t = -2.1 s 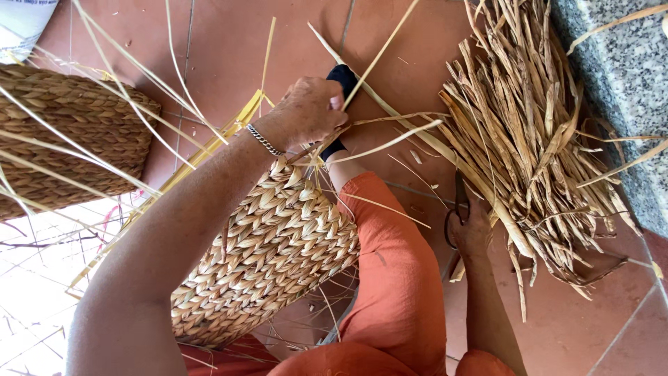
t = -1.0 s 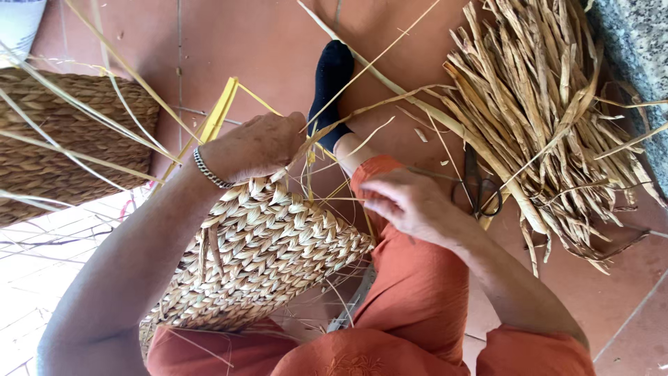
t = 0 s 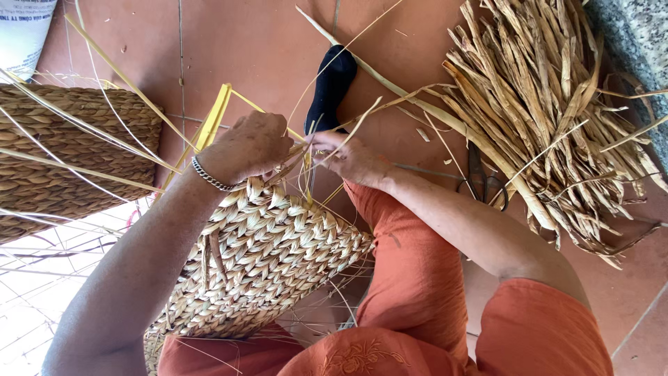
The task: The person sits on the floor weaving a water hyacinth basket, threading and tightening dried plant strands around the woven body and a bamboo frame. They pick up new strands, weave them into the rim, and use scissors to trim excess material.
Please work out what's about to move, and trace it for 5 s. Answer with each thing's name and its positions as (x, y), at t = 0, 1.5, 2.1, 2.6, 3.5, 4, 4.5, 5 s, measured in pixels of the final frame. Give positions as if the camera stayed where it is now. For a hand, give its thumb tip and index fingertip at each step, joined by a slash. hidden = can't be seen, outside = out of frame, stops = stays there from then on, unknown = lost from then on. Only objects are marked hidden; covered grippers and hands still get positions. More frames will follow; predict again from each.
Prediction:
partly woven basket on yellow frame: (261, 251) (258, 250) (263, 249) (262, 246) (241, 243) stops
long thin pale strip: (339, 52) (299, 58) (267, 43) (260, 37) (330, 115) (383, 173) (577, 154) (553, 173)
left hand: (292, 139)/(277, 139) (273, 123)/(267, 120) (286, 126)/(290, 123) (280, 124)/(276, 123) (289, 111)/(282, 93) (389, 91)/(385, 86) (392, 156)/(398, 151) (387, 174)/(394, 170)
right hand: (311, 154)/(300, 136) (329, 147)/(322, 155) (296, 154)/(305, 164) (296, 109)/(287, 86) (314, 83)/(307, 84) (398, 79)/(405, 47) (534, 196)/(544, 189) (481, 207)/(489, 202)

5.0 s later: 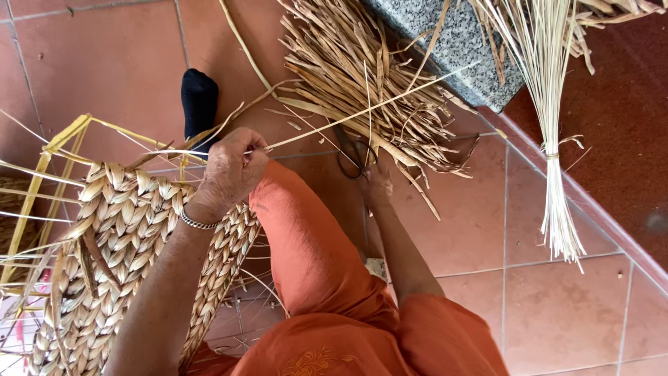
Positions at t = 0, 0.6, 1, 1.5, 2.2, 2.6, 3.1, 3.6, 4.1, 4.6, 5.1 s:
partly woven basket on yellow frame: (141, 256) (141, 256) (141, 256) (141, 256) (141, 256) (141, 256) (141, 256) (141, 256) (141, 256) (160, 282) (175, 268)
black scissors: (352, 149) (347, 152) (352, 187) (314, 185) (323, 213) (327, 175) (343, 163) hidden hidden hidden hidden
long thin pale strip: (371, 109) (366, 112) (363, 78) (364, 79) (386, 125) (440, 140) (250, 50) (166, 219) hidden hidden hidden
left hand: (255, 151)/(259, 146) (263, 156)/(265, 154) (271, 146)/(272, 142) (275, 150)/(277, 147) (335, 165)/(325, 139) (354, 150)/(356, 138) (265, 179)/(258, 169) (179, 316)/(167, 308) outside outside (138, 261)/(128, 259)
right hand: (359, 167)/(363, 160) (345, 167)/(352, 145) (344, 200)/(341, 165) (303, 205)/(306, 156) (307, 190)/(308, 167) (313, 173)/(310, 149) (333, 171)/(337, 150) (335, 142)/(338, 135) (233, 167)/(225, 164) (122, 210)/(100, 203) (119, 182)/(124, 175)

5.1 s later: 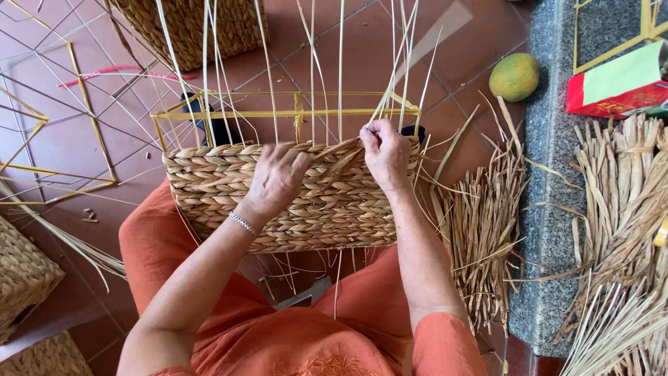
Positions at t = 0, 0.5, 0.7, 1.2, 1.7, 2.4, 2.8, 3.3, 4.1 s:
partly woven basket on yellow frame: (292, 190) (293, 190) (293, 190) (293, 188) (291, 186) (284, 175) (278, 180) (271, 183) (292, 171)
left hand: (303, 165)/(303, 158) (332, 181)/(322, 156) (327, 166)/(329, 149) (341, 135)/(336, 121) (325, 156)/(321, 136) (288, 138)/(281, 139) (269, 141)/(272, 144) (260, 146)/(263, 147) (295, 144)/(296, 125)
right hand: (362, 128)/(369, 130) (356, 124)/(350, 122) (354, 147)/(348, 135) (354, 138)/(355, 130) (337, 140)/(338, 137) (328, 131)/(335, 122) (479, 201)/(478, 197) (444, 215)/(450, 211) (484, 214)/(483, 215)

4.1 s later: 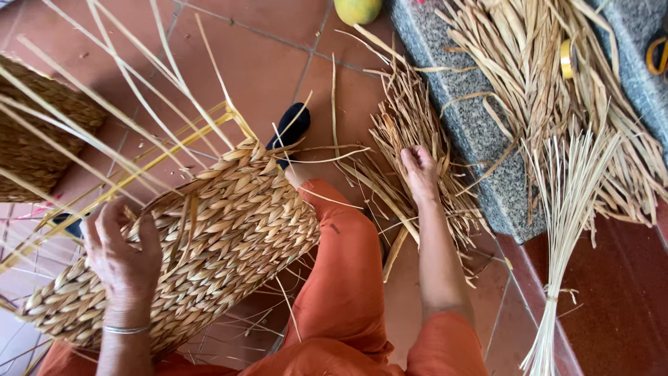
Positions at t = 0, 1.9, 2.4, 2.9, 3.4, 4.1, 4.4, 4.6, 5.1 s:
partly woven basket on yellow frame: (183, 235) (194, 251) (187, 256) (193, 253) (202, 248) (177, 261) (195, 253) stops
dried water hyacinth strand: (394, 136) (209, 231) (110, 297) (122, 287) (139, 286) (108, 313) (134, 308) (134, 310) (137, 328)
left hand: (148, 219)/(129, 205) outside (193, 195)/(183, 190) (207, 185)/(198, 180) (212, 229)/(206, 221) (126, 212)/(110, 200) (193, 191)/(188, 181) (182, 170)/(181, 169) (94, 241)/(63, 230)
right hand: (401, 149)/(401, 150) (230, 191)/(226, 183) (217, 181)/(212, 176) (214, 172)/(215, 169) (205, 170)/(196, 173) (198, 187)/(195, 182) (203, 181)/(196, 178) (211, 176)/(204, 173) (198, 185)/(196, 187)

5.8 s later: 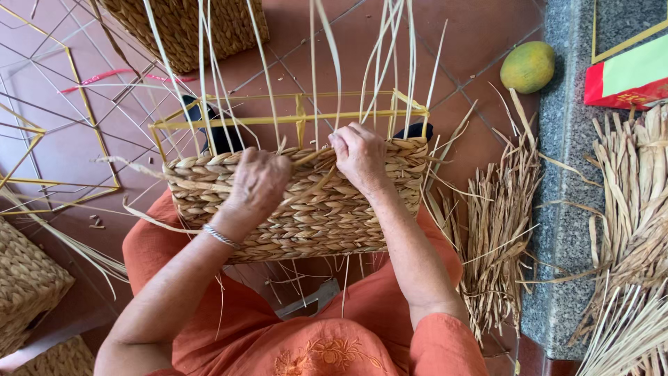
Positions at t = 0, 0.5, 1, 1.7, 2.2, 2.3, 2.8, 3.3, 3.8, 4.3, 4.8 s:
dried water hyacinth strand: (198, 231) (218, 212) (200, 154) (193, 128) (163, 175) (156, 158) (193, 177) (173, 143) (194, 106) (198, 63) (238, 39)
left hand: (277, 174)/(273, 174) (296, 182)/(296, 180) (283, 162)/(304, 148) (289, 118)/(296, 126) (285, 149)/(270, 117) (277, 162)/(270, 133) (291, 186)/(281, 158) (267, 144)/(265, 131) (282, 176)/(304, 154) (310, 144)/(303, 143) (300, 147)/(314, 133)
right hand: (331, 135)/(337, 139) (325, 139)/(321, 136) (327, 147)/(326, 141) (334, 146)/(334, 140) (323, 151)/(322, 149) (320, 147)/(323, 145) (319, 133)/(317, 129) (309, 150)/(312, 144) (316, 135)/(320, 133) (320, 130)/(321, 133) (300, 143)/(311, 145)

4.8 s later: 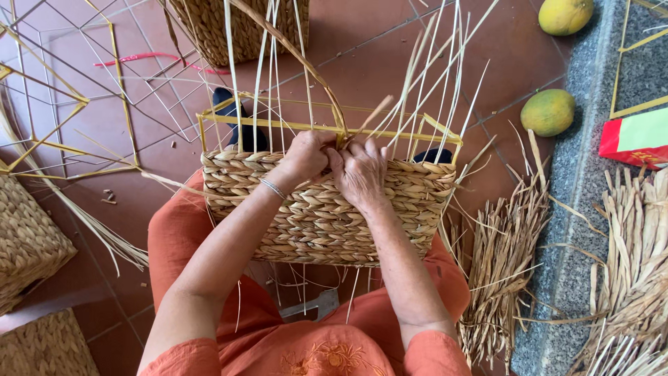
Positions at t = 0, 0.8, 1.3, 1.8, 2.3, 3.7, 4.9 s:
partly woven basket on yellow frame: (326, 203) (323, 205) (311, 201) (312, 201) (322, 204) (314, 201) hidden
dried water hyacinth strand: (287, 44) (404, 140) (406, 150) (406, 150) (395, 162) hidden hidden
left hand: (327, 154)/(342, 143) (330, 171)/(326, 148) (295, 160)/(296, 160) (300, 160)/(293, 136) (298, 190)/(292, 171) (212, 176)/(209, 164) unknown
right hand: (330, 151)/(339, 154) (346, 171)/(345, 155) (449, 179)/(451, 170) (432, 164)/(435, 165) (358, 175)/(356, 168) (348, 158)/(352, 150) (481, 247)/(489, 235)

